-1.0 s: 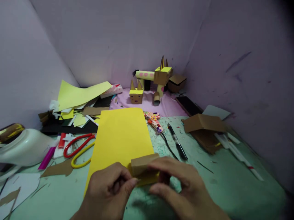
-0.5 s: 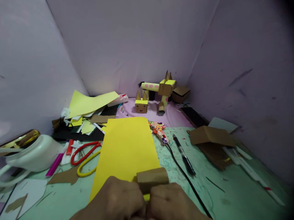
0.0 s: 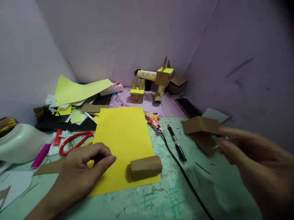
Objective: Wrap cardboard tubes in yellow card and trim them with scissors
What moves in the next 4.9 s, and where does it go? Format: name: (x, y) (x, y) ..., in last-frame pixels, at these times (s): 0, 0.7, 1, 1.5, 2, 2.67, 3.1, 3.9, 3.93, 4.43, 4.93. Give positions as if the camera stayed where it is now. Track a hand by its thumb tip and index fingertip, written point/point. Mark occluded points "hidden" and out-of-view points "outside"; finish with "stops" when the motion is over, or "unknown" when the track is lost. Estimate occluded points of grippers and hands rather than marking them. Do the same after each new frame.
left hand: (116, 157)/(110, 166) (139, 167)/(144, 156) (137, 167)/(144, 155) (137, 170)/(144, 157) (137, 167)/(144, 155) (137, 168)/(143, 156) (137, 174)/(142, 156) (111, 180)/(120, 176) (110, 181)/(119, 180) (112, 175)/(114, 182) (138, 171)/(145, 158)

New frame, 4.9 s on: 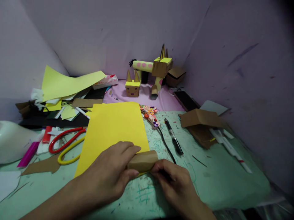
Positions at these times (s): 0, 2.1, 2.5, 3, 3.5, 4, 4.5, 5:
yellow card sheet: (116, 134) (123, 134) (117, 135) (115, 138) (116, 139) (116, 139) (117, 138) (118, 137)
right hand: (157, 171)/(154, 177) (160, 176)/(159, 181) (155, 173)/(158, 180) (154, 170)/(157, 179) (156, 171)/(156, 179) (150, 180)/(146, 170) (150, 176)/(145, 171) (150, 175)/(152, 178)

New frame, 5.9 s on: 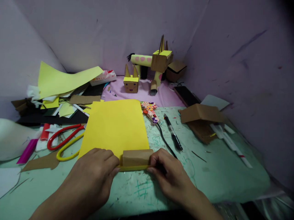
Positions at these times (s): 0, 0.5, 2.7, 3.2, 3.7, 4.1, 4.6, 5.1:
yellow card sheet: (116, 131) (116, 132) (122, 127) (122, 128) (123, 128) (117, 132) (113, 136) (114, 136)
left hand: (115, 165)/(116, 171) (132, 165)/(141, 153) unknown
right hand: (153, 168)/(154, 171) (152, 167)/(154, 167) (162, 169)/(161, 178) (160, 168)/(160, 176) (154, 173)/(153, 164) (150, 173)/(151, 154) (145, 165)/(151, 151) (167, 155)/(169, 145)

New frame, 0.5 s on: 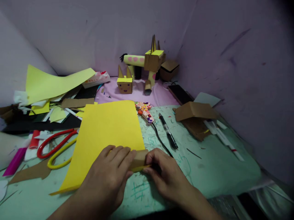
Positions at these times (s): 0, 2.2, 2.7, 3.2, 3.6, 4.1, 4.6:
yellow card sheet: (110, 135) (116, 130) (116, 131) (117, 131) (110, 135) (107, 140) (108, 139)
right hand: (148, 168)/(149, 168) (158, 169)/(158, 178) (156, 168)/(156, 177) (150, 174)/(149, 165) (146, 174)/(146, 155) (140, 167)/(147, 152) (162, 155)/(164, 145)

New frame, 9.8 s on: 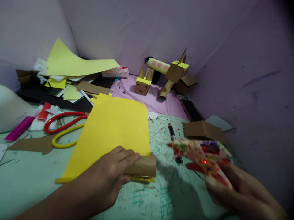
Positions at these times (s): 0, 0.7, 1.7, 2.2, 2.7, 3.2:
floral patterned glue gun: (202, 156) (168, 113) stops
left hand: (124, 172)/(140, 158) (124, 172)/(140, 156) (126, 170)/(141, 154) (127, 167)/(139, 151) (127, 167)/(140, 153) (119, 177)/(138, 154)
right hand: (201, 165)/(192, 159) (172, 114)/(176, 110) (149, 177)/(154, 173) (150, 174)/(153, 172) (146, 174)/(157, 143) (146, 172)/(153, 143)

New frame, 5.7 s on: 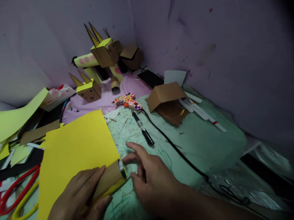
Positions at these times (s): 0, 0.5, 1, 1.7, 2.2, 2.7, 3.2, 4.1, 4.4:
brown cardboard tube: hidden (107, 184) (102, 189) (95, 192) (96, 193) (94, 194) (105, 185) (100, 188) (101, 188)
right hand: (135, 178)/(125, 143) (114, 187)/(92, 170) (118, 183)/(96, 169) (109, 191)/(95, 189) (111, 191)/(95, 190) (112, 191)/(92, 190) (127, 184)/(126, 154) (118, 191)/(98, 192) (115, 199)/(102, 191)

